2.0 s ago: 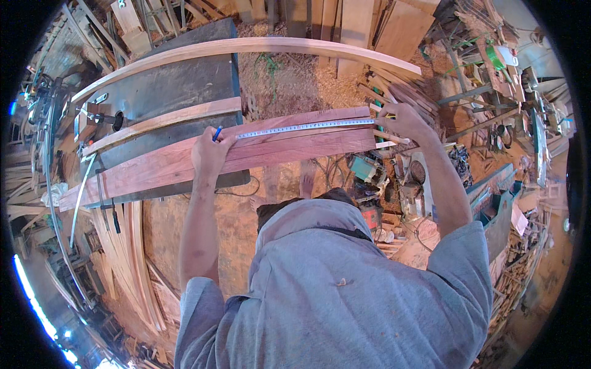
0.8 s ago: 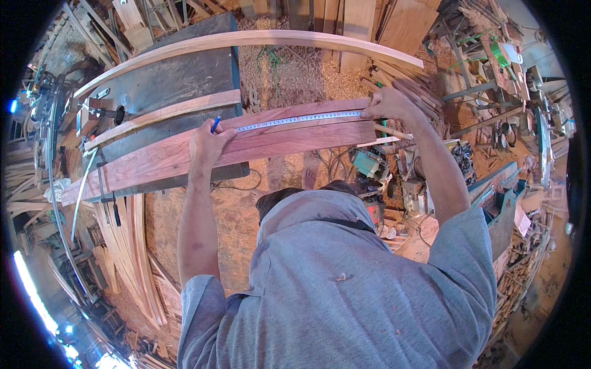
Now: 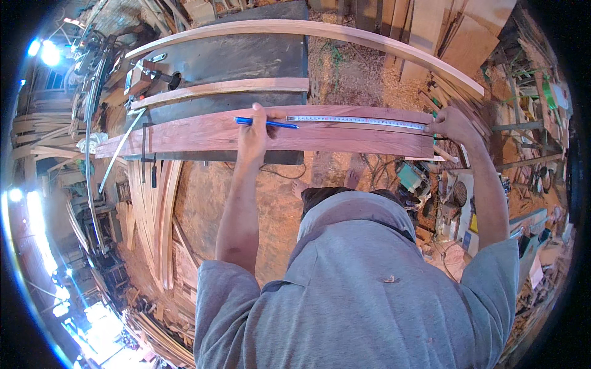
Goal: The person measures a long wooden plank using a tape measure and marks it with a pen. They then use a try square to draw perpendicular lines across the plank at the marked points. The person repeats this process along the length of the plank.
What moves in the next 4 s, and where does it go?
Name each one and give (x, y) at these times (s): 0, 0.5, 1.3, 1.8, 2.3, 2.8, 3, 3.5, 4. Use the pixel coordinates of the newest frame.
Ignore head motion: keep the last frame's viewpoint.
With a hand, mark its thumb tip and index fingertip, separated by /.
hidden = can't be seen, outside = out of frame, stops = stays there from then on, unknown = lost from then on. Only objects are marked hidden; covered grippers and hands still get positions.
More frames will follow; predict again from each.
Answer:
yellow tape measure: (362, 120) (378, 121) (378, 122) (379, 122) (374, 121) (375, 121) (374, 121) (374, 121) (363, 124)
blue pen: (264, 123) (303, 125) (306, 127) (306, 128) (287, 128) (291, 127) (291, 127) (293, 125) (293, 115)
left hand: (261, 104)/(280, 113) (316, 126)/(316, 121) (318, 126)/(319, 120) (319, 128)/(320, 122) (301, 127)/(304, 122) (303, 126)/(306, 121) (304, 126)/(307, 121) (305, 125)/(308, 122) (293, 122)/(290, 113)

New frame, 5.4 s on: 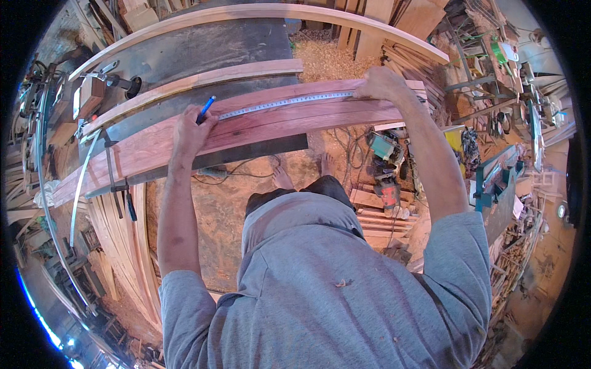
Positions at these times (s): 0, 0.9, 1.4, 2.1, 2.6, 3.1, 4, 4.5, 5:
yellow tape measure: (288, 101) (284, 99) (303, 97) (304, 96) (304, 96) (304, 96) (293, 97) (299, 97) (299, 96)
blue pen: (206, 109) (196, 105) (221, 120) (222, 120) (227, 119) (229, 118) (206, 130) (213, 124) (215, 123)
left hand: (215, 117)/(206, 119) (204, 105)/(201, 110) (238, 113)/(238, 107) (238, 113)/(237, 108) (241, 113)/(242, 106) (242, 114)/(243, 109) (222, 120)/(223, 114) (225, 116)/(227, 111) (227, 117)/(229, 112)

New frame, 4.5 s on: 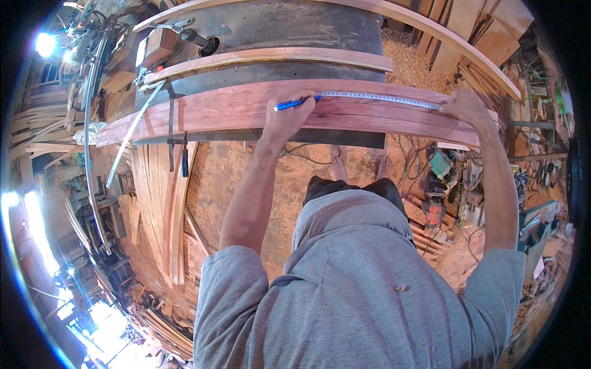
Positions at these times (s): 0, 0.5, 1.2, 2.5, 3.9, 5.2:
yellow tape measure: (382, 97) (382, 97) (382, 96) (298, 94) (292, 95) (318, 95)
blue pen: (296, 102) (299, 101) (299, 100) (221, 91) (220, 91) (230, 106)
left hand: (311, 98)/(313, 93) (313, 99)/(315, 94) (314, 99)/(316, 94) (228, 98)/(223, 99) (227, 100)/(222, 100) (243, 104)/(245, 98)
right hand: (441, 112)/(456, 106) (442, 112)/(457, 106) (442, 112)/(457, 108) (370, 100)/(391, 96) (364, 99)/(385, 91) (372, 100)/(391, 92)

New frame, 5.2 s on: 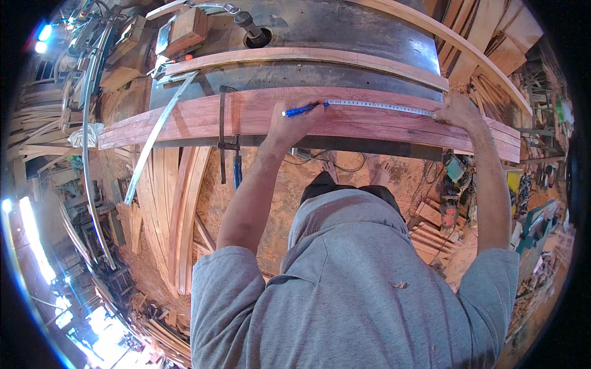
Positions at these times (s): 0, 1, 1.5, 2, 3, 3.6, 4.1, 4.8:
yellow tape measure: (382, 106) (383, 106) (383, 106) (374, 103) (376, 104) (371, 102) (351, 111) (304, 99)
blue pen: (304, 109) (310, 109) (310, 109) (286, 110) (293, 107) (289, 108) (251, 117) (222, 103)
left hand: (321, 109)/(323, 102) (325, 110)/(325, 103) (325, 108)/(326, 102) (303, 108)/(305, 103) (308, 106)/(310, 98) (307, 109)/(306, 106) (265, 116)/(254, 108) (233, 103)/(228, 105)
right hand: (436, 117)/(449, 111) (436, 118)/(448, 111) (437, 118)/(449, 111) (436, 117)/(449, 111) (437, 119)/(448, 109) (438, 117)/(450, 111) (428, 117)/(434, 116) (369, 105)/(383, 103)

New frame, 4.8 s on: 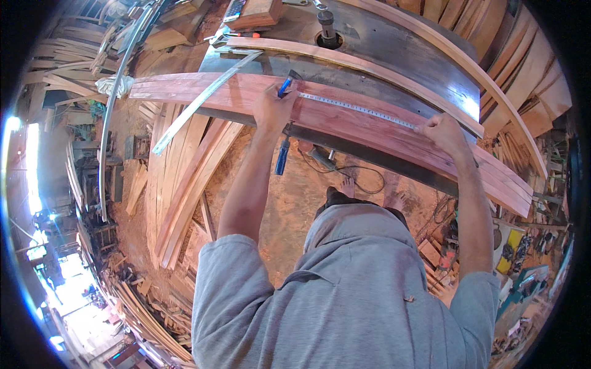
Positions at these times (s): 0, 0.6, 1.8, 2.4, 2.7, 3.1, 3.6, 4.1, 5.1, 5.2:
yellow tape measure: (360, 109) (354, 106) (353, 104) (352, 104) (353, 105) (388, 90) (394, 93) stops
blue pen: (284, 88) (290, 84) (291, 84) (290, 83) (290, 83) (221, 87) (180, 161) (355, 209) (367, 159) (367, 159)
metal try square: (202, 96) (202, 96) (202, 96) (202, 96) (202, 96) (216, 87) (187, 113) (372, 142) (386, 132) (386, 133)
left hand: (295, 90)/(289, 92) (296, 85)/(290, 83) (297, 85)/(289, 83) (295, 85)/(288, 83) (294, 85)/(288, 85) (233, 91)/(212, 75) (191, 153)/(189, 159) (359, 195)/(357, 198) (375, 157)/(371, 153) (375, 157)/(371, 154)
right hand: (417, 130)/(428, 133) (408, 125)/(421, 127) (406, 122)/(421, 122) (406, 124)/(420, 122) (406, 124)/(419, 123) (414, 104)/(426, 107) (457, 102)/(432, 105) (472, 143)/(449, 129) (431, 123)/(435, 122) (430, 123)/(437, 122)

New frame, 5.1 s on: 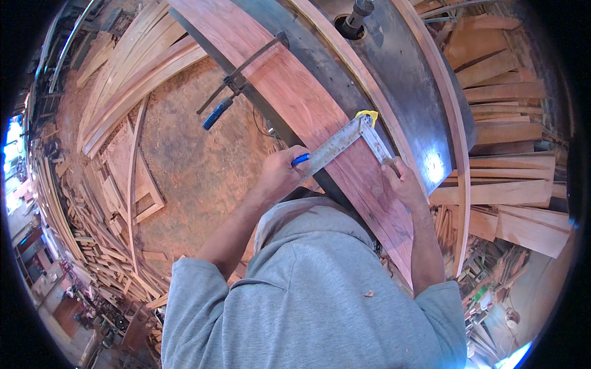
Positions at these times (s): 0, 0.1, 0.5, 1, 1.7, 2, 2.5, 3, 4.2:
blue pen: (300, 160) (300, 159) (300, 158) (312, 154) (314, 146) (263, 145) (322, 131) (303, 151) (303, 179)
metal try square: (336, 145) (336, 146) (337, 146) (340, 149) (336, 145) (321, 153) (327, 153) (325, 151) (339, 159)
left hand: (308, 162)/(308, 156) (308, 162)/(307, 157) (308, 162)/(307, 158) (314, 165)/(315, 156) (314, 156)/(313, 152) (285, 139)/(286, 142) (338, 134)/(341, 124) (315, 149)/(318, 144) (315, 178)/(317, 167)
right hand: (384, 167)/(389, 169) (384, 167)/(390, 170) (384, 168)/(390, 171) (390, 164)/(389, 161) (390, 157)/(387, 155) (385, 162)/(385, 166) (381, 168)/(382, 172) (381, 168)/(382, 171) (389, 176)/(390, 178)

